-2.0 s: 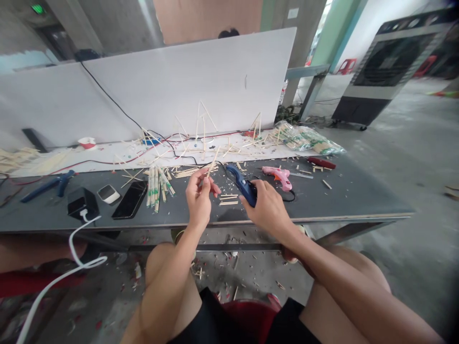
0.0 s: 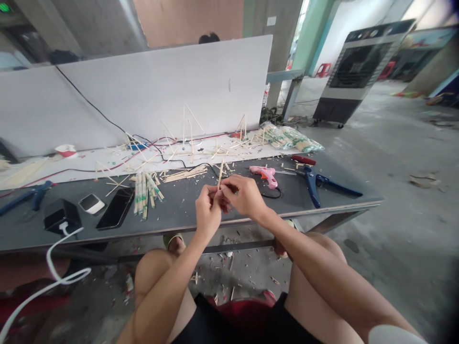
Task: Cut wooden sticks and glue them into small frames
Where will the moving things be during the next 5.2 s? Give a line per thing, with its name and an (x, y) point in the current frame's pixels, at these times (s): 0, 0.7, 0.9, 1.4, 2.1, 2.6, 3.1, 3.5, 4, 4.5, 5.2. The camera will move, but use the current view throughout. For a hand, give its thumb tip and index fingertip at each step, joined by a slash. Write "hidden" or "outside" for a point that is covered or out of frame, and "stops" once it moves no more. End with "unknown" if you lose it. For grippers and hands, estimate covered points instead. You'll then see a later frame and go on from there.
blue cutting pliers: (319, 183) (319, 183) (319, 183) (319, 183) (319, 183) (319, 183) (277, 187) (237, 192) (214, 192) (210, 191) (206, 190)
thin wooden stick: (220, 176) (221, 178) (221, 174) (222, 177) (228, 177) (197, 168) (209, 174) (211, 170) (214, 174) (213, 173) (211, 173)
left hand: (224, 189)/(220, 194) (224, 193)/(223, 198) (223, 190)/(222, 195) (226, 192)/(222, 200) (229, 191)/(227, 196) (204, 181)/(205, 180) (204, 180)/(204, 181) (203, 181)/(202, 180) (205, 185)/(205, 184) (201, 184)/(202, 184) (201, 184)/(201, 183)
right hand: (224, 187)/(219, 190) (227, 191)/(222, 193) (225, 187)/(221, 191) (228, 191)/(225, 196) (243, 178)/(241, 183) (298, 173)/(296, 168) unknown

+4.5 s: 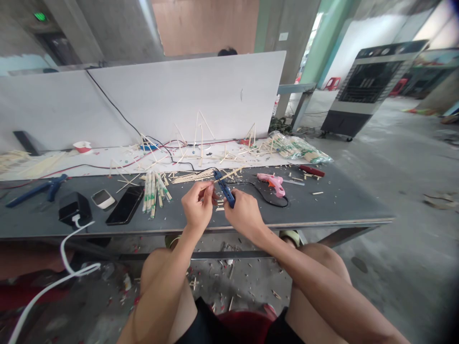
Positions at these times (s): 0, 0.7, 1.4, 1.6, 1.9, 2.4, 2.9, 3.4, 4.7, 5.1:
blue cutting pliers: (227, 193) (224, 193) (223, 193) (222, 193) (219, 193) (220, 195) (219, 195) (222, 194) (217, 199) (207, 212)
thin wooden stick: (225, 177) (223, 176) (224, 177) (222, 177) (220, 177) (220, 179) (218, 179) (220, 178) (213, 182) (204, 194)
left hand: (214, 187)/(213, 187) (214, 186)/(212, 185) (209, 184)/(212, 184) (210, 185)/(212, 185) (209, 183)/(211, 188) (209, 184)/(209, 194) (208, 182)/(208, 193) (208, 182)/(209, 192) (203, 182)/(203, 195) (194, 195)/(194, 203)
right hand: (228, 201)/(228, 202) (224, 200)/(225, 203) (220, 200)/(224, 204) (220, 200)/(223, 204) (220, 198)/(222, 203) (220, 200)/(222, 205) (219, 200)/(222, 204) (220, 198)/(222, 201) (212, 205)/(216, 210) (199, 217)/(205, 219)

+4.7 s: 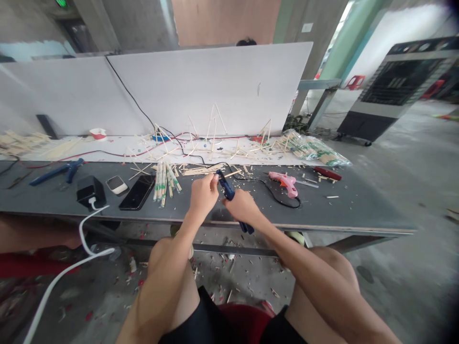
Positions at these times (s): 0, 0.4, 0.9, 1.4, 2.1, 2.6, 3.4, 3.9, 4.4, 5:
blue cutting pliers: (230, 193) (220, 205) (246, 205) (368, 197) (381, 199) (381, 199) (381, 199) (381, 199) (370, 203) (303, 188)
thin wooden stick: (227, 176) (214, 188) (190, 186) (214, 175) (239, 178) (242, 180) (244, 183) (245, 185) (240, 180) (243, 176)
left hand: (217, 176)/(215, 188) (205, 187)/(205, 195) (194, 186)/(194, 191) (212, 177)/(216, 178) (237, 180)/(237, 177) (232, 182)/(235, 183) (239, 188)/(240, 189) (247, 188)/(245, 192) (243, 183)/(242, 184) (247, 176)/(244, 180)
right hand: (223, 199)/(227, 204) (209, 209)/(215, 212) (236, 214)/(251, 223) (351, 193)/(366, 193) (337, 171)/(331, 167) (252, 184)/(246, 179) (253, 178)/(252, 177) (253, 181)/(251, 179) (349, 201)/(368, 200) (294, 196)/(293, 180)

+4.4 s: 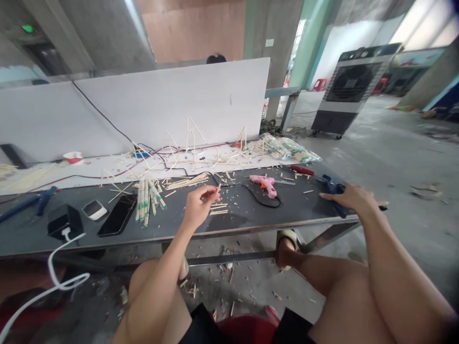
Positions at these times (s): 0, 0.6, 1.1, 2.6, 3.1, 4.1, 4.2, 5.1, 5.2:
blue cutting pliers: (337, 193) (266, 192) (242, 194) (239, 195) (238, 195) (323, 183) (329, 182) (328, 188) (328, 188)
left hand: (220, 192)/(220, 193) (222, 186)/(221, 189) (216, 186)/(214, 191) (219, 188)/(216, 192) (219, 188)/(216, 194) (208, 197)/(210, 199) (208, 198)/(210, 199) (217, 190)/(220, 189) (218, 190)/(220, 188)
right hand: (322, 193)/(338, 190) (267, 198)/(264, 183) (247, 201)/(243, 187) (245, 203)/(240, 192) (244, 203)/(240, 194) unknown

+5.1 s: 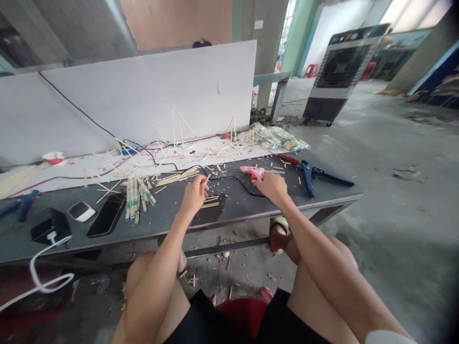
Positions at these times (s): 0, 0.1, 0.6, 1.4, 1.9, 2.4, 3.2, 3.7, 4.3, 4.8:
pink glue gun: (255, 173) (254, 172) (257, 154) (237, 168) (238, 171) (242, 171) (234, 179) (233, 180) (233, 180) (249, 172)
thin wooden stick: (207, 179) (207, 178) (199, 179) (197, 178) (203, 192) stops
short wooden stick: (212, 197) (212, 197) (212, 197) (212, 197) (212, 197) (211, 199) (206, 184) (206, 185) (206, 185) (189, 178)
left hand: (205, 183)/(209, 182) (206, 184)/(208, 181) (206, 189)/(204, 184) (201, 185)/(203, 185) (198, 192)/(203, 192) (207, 199)/(210, 203) (199, 188)/(201, 188) (198, 188)/(201, 188) (199, 188)/(201, 189) (190, 181)/(191, 182)
right hand: (254, 181)/(263, 181) (253, 180)/(261, 180) (254, 165)/(256, 166) (227, 174)/(229, 175) (230, 178)/(232, 181) (232, 178)/(234, 180) (231, 193)/(235, 194) (233, 194)/(237, 194) (231, 194)/(235, 195) (244, 179)/(248, 182)

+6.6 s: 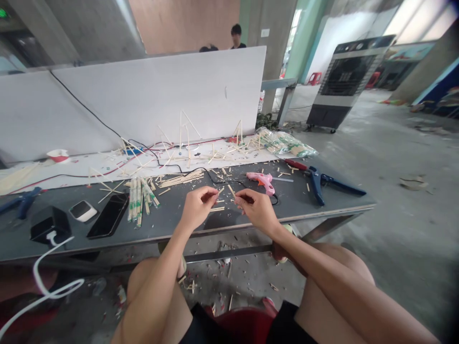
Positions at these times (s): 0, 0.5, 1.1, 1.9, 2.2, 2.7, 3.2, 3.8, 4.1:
short wooden stick: (219, 192) (234, 208) (237, 206) stops
short wooden stick: (232, 191) (248, 208) stops
left hand: (219, 195)/(219, 196) (230, 207)/(232, 211) (234, 207)/(236, 211) stops
right hand: (236, 199)/(235, 200) (253, 214)/(250, 215) (249, 216)/(250, 220) stops

